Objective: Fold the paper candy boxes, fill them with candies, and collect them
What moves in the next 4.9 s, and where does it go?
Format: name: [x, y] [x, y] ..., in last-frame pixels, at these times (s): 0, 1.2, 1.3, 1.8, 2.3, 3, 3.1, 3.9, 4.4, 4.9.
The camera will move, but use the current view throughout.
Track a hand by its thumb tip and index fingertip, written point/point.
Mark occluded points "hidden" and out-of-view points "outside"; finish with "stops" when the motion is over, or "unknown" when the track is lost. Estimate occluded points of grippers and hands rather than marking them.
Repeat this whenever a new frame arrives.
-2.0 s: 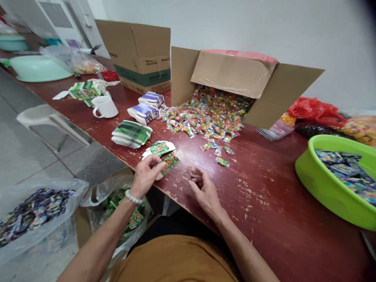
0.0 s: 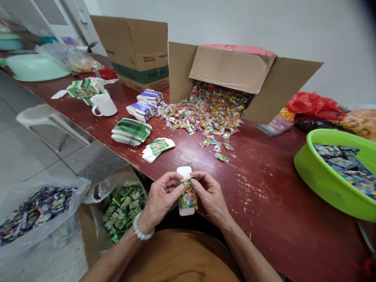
green paper candy box: [187, 194] [182, 202] [181, 203] [181, 200] [183, 199] [186, 197] [185, 196] [179, 175] [175, 174] [181, 182]
small wrapped candy: [222, 158] [222, 158] [222, 158] [222, 158] [222, 158] [222, 158] [222, 158] [220, 157] [219, 160] [201, 169]
left hand: [187, 187]/[183, 181] [180, 175]/[195, 181] [183, 176]/[195, 178] [180, 175]/[194, 175] [183, 174]/[197, 177] [189, 178]/[193, 171] [189, 179]/[192, 172] [185, 173]/[178, 165] [178, 177]/[172, 174] [187, 187]/[190, 175]
right hand: [193, 182]/[191, 178] [190, 188]/[190, 192] [188, 188]/[191, 191] [187, 185]/[187, 189] [186, 180]/[187, 182] [190, 181]/[188, 173] [188, 186]/[188, 177] [222, 157]/[222, 151] [221, 162]/[221, 160] [199, 173]/[198, 170]

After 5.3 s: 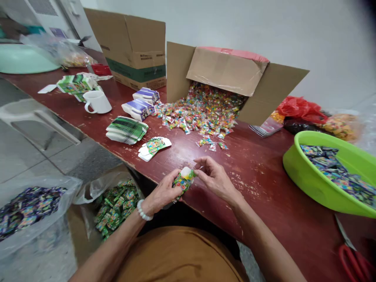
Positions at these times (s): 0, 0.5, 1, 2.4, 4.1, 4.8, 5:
green paper candy box: [183, 182] [179, 186] [181, 190] [164, 191] hidden hidden hidden
green paper candy box: [155, 145] [155, 145] [155, 145] [155, 145] [176, 191] [180, 183] [179, 185]
left hand: [184, 189]/[189, 181] [179, 170]/[189, 175] [183, 174]/[187, 174] [165, 169]/[174, 170] [182, 198]/[190, 198] [185, 194]/[192, 198] [186, 196]/[188, 207]
right hand: [196, 172]/[194, 164] [193, 172]/[194, 164] [185, 175]/[184, 175] [162, 203]/[159, 176] [185, 171]/[181, 168] [186, 183]/[185, 174] [185, 187]/[182, 181]

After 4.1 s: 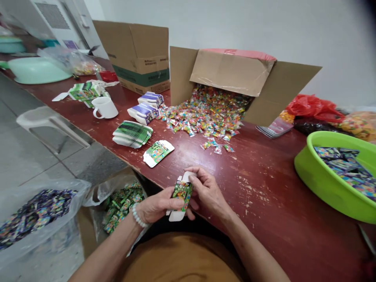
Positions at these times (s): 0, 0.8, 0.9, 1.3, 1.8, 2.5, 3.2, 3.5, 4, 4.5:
green paper candy box: [181, 197] [187, 189] [186, 190] [182, 198] [184, 186] [195, 193] [189, 199] [188, 196] [189, 193] [187, 183]
left hand: [187, 205]/[195, 204] [190, 201]/[197, 204] [191, 204]/[194, 214] [194, 213]/[194, 211] [199, 188]/[195, 191] [193, 186]/[189, 178] [187, 176]/[196, 180] [185, 172]/[198, 175] [186, 172]/[197, 175] [191, 180]/[186, 171]
right hand: [190, 176]/[186, 172] [191, 189]/[190, 180] [190, 192]/[187, 186] [195, 202]/[189, 196] unknown

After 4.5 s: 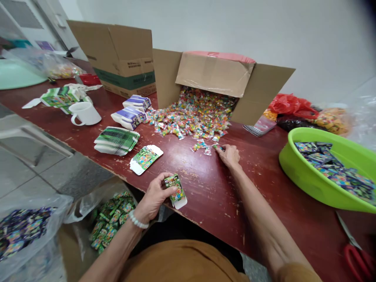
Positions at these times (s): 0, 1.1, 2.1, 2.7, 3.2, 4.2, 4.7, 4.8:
green paper candy box: [175, 190] [180, 200] [175, 202] [171, 199] [151, 208] hidden hidden hidden
green paper candy box: [146, 158] [146, 158] [146, 158] [146, 158] [146, 158] [148, 157] [166, 205] [164, 213]
small wrapped candy: [219, 148] [186, 188] hidden hidden hidden hidden hidden hidden
left hand: [181, 187]/[175, 177] [188, 202]/[189, 189] [176, 177]/[187, 177] [173, 179]/[180, 172] [151, 189]/[156, 185] [150, 164]/[141, 159] [170, 215]/[179, 206] [169, 223]/[183, 218]
right hand: [218, 147]/[221, 147] [189, 185]/[185, 186] [182, 189]/[181, 192] [169, 217]/[171, 185] [151, 229]/[151, 188] [175, 193]/[173, 188] unknown

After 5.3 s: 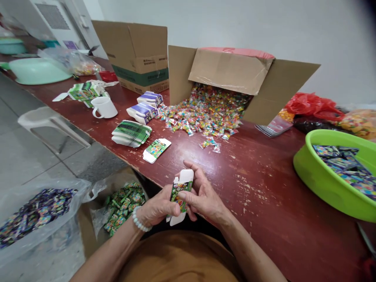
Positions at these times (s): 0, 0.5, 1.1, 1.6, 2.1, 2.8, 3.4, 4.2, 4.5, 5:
green paper candy box: [181, 194] [181, 191] [171, 186] [183, 189] [182, 199] [180, 188] [187, 188] [182, 198] [180, 198] [183, 194]
left hand: [180, 212]/[199, 201] [185, 202]/[198, 192] [169, 183]/[185, 183] [189, 197]/[196, 199] [190, 207]/[195, 212] [193, 196]/[190, 204] [190, 187]/[180, 169] [186, 181]/[179, 170] [182, 173]/[191, 174] [182, 170]/[195, 170]
right hand: [178, 194]/[185, 162] [185, 189]/[185, 176] [209, 182]/[212, 184] [188, 187]/[180, 181] [194, 192]/[189, 191] [193, 186]/[193, 159] [194, 175]/[199, 163] [190, 182]/[193, 186] [189, 184]/[188, 186] [189, 177]/[192, 181]

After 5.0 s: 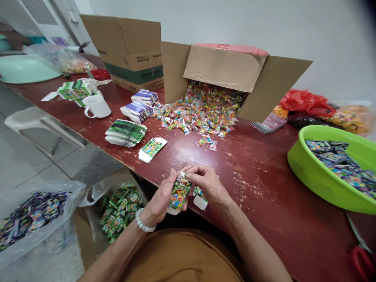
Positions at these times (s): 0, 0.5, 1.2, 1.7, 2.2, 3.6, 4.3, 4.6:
green paper candy box: [179, 193] [179, 194] [180, 193] [181, 193] [180, 194] [167, 187] [182, 189] [179, 188]
small wrapped candy: [213, 146] [213, 146] [213, 146] [213, 146] [213, 146] [221, 154] [184, 179] hidden
left hand: [177, 169]/[191, 168] [180, 169]/[194, 176] [181, 171]/[191, 171] [179, 170]/[189, 169] [179, 171]/[189, 170] [170, 187]/[171, 182] [193, 199]/[191, 185] [191, 195]/[188, 180]
right hand: [184, 176]/[187, 179] [183, 175]/[184, 178] [186, 172]/[187, 177] [184, 176]/[186, 179] [185, 178]/[185, 183] [222, 156]/[220, 149] [184, 182]/[181, 170] [189, 171]/[191, 162]

